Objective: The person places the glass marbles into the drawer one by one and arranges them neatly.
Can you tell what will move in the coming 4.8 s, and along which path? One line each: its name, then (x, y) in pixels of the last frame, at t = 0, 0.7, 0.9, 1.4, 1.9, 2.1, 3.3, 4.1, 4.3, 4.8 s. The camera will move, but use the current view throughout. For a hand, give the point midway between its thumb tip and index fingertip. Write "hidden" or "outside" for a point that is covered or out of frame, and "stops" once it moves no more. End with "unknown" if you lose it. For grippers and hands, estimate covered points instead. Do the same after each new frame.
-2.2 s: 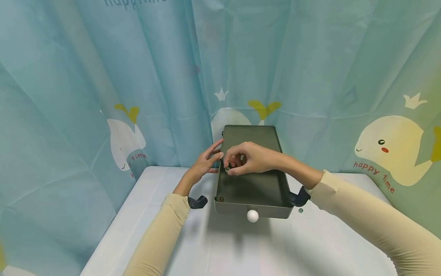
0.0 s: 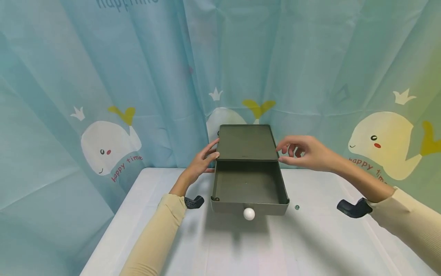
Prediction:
right hand: (280, 158) (297, 163) (299, 170) (297, 189) (296, 202) (297, 206) (299, 210) (299, 208) (299, 207) (302, 201)

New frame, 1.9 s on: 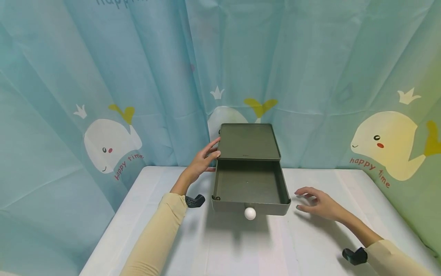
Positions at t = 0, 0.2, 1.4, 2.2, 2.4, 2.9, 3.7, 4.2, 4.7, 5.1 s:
green glass marble: (298, 207) (298, 207) (299, 206) (299, 207) (300, 206) (302, 200) (303, 181) (305, 168) (306, 166) (302, 164)
right hand: (297, 202) (298, 206) (300, 210) (300, 208) (301, 207) (303, 201) (304, 183) (306, 172) (307, 169) (304, 167)

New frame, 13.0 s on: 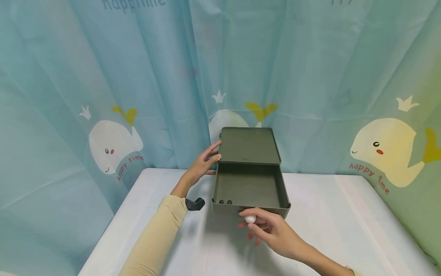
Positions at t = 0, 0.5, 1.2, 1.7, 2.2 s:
dark green drawer with white knob: (250, 192) (251, 191) (251, 178) (249, 171) (249, 168)
right hand: (244, 223) (246, 220) (245, 196) (242, 180) (243, 176)

